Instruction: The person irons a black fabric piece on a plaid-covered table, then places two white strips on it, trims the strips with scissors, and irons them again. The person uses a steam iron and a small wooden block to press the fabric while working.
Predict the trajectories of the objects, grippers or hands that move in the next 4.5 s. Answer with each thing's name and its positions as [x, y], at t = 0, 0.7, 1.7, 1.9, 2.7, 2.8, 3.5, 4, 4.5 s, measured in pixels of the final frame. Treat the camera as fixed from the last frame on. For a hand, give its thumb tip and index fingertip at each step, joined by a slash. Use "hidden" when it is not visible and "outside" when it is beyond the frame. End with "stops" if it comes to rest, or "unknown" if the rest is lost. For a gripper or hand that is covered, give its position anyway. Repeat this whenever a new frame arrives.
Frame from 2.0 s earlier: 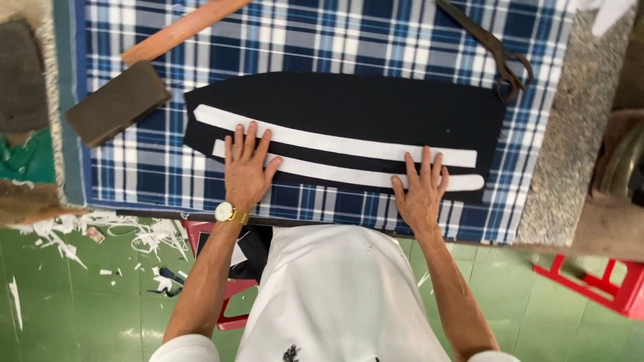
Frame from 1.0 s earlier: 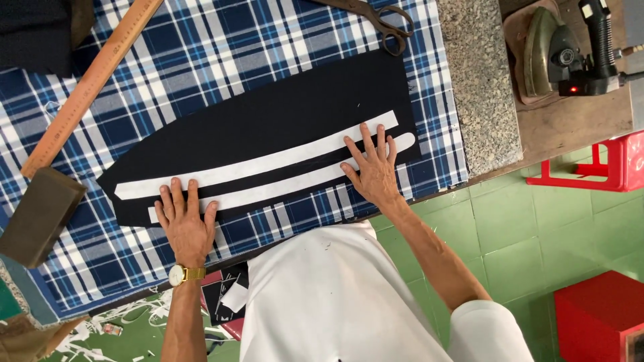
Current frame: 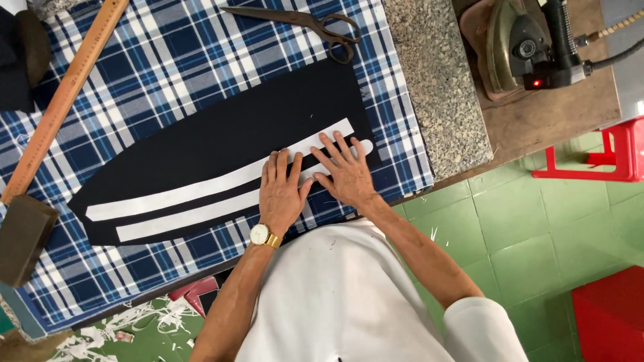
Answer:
metal steam iron with black handle: [525, 48] [525, 48] [493, 109] [438, 130] [374, 132] [379, 131] [376, 128] [410, 118] [370, 127]
right hand: [312, 174]/[309, 149] [530, 22]/outside [477, 89]/[482, 67] [413, 126]/[417, 96] [335, 152]/[338, 132] [340, 146]/[341, 127] [349, 148]/[350, 130] [380, 134]/[386, 116] [335, 153]/[342, 136]

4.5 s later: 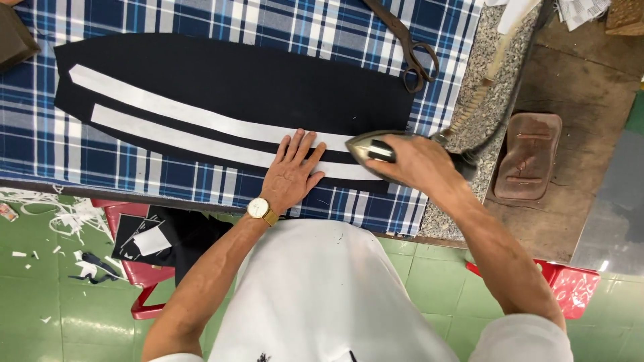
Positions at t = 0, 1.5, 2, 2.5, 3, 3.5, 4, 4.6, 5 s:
metal steam iron with black handle: [394, 158] [339, 138] [385, 154] [381, 157] [389, 163] [426, 176] [431, 180] [433, 180] [429, 176]
left hand: [326, 173]/[326, 144] [286, 164]/[279, 134] [258, 151]/[240, 122] [253, 149]/[237, 120] [206, 136]/[186, 106] [203, 136]/[182, 107] [203, 139]/[182, 110] [189, 133]/[171, 101] [189, 131]/[169, 99]
right hand: [367, 164]/[378, 153] [309, 156]/[316, 141] [364, 161]/[374, 147] [351, 164]/[370, 151] [366, 160]/[387, 158] [411, 168]/[427, 173] [416, 171]/[434, 174] [416, 171]/[434, 175] [405, 172]/[424, 166]

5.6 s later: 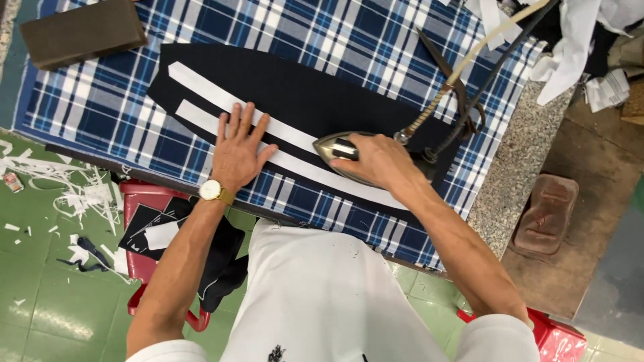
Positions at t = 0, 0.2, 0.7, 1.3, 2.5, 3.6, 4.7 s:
metal steam iron with black handle: [362, 158] [354, 155] [426, 185] [389, 178] [453, 204] [318, 145] [285, 131]
left hand: [279, 146]/[269, 115] [281, 148]/[273, 117] [279, 147]/[274, 117] [278, 147]/[273, 116] [279, 146]/[274, 115] [273, 149]/[264, 116] [224, 128]/[216, 100]
right hand: [332, 166]/[347, 152] [323, 160]/[337, 150] [402, 187]/[415, 182] [364, 179]/[383, 170] [434, 202]/[451, 205] [286, 145]/[311, 136] [257, 133]/[279, 121]

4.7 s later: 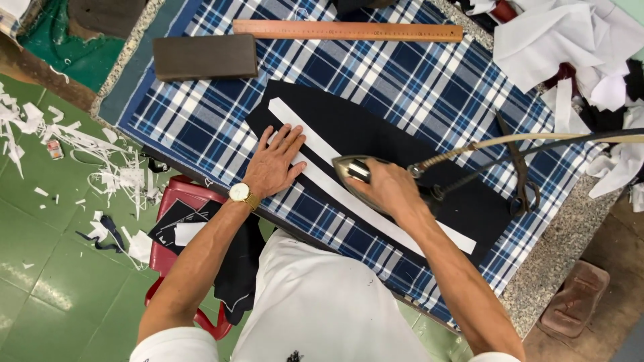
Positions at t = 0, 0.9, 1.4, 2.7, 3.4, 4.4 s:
metal steam iron with black handle: [372, 183] [426, 217] [449, 242] [328, 146] [319, 133] [297, 114]
left hand: [308, 164]/[305, 137] [315, 182]/[323, 152] [315, 182]/[324, 150] [291, 152]/[286, 119] [273, 105]/[273, 99] [233, 118]/[227, 107]
right hand: [348, 180]/[365, 172] [408, 211]/[426, 214] [433, 240]/[446, 240] [303, 143]/[319, 134] [291, 128]/[309, 119] [271, 107]/[291, 94]

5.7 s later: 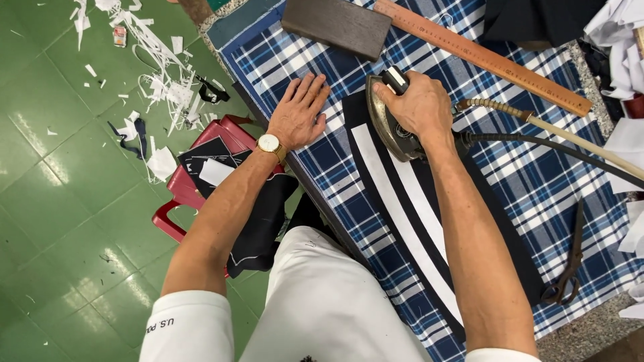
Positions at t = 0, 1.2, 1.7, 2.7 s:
left hand: [327, 115]/[330, 87] [323, 113]/[322, 98] stops
right hand: [374, 85]/[402, 98] [371, 84]/[401, 81] [372, 84]/[400, 92] [378, 82]/[394, 92]

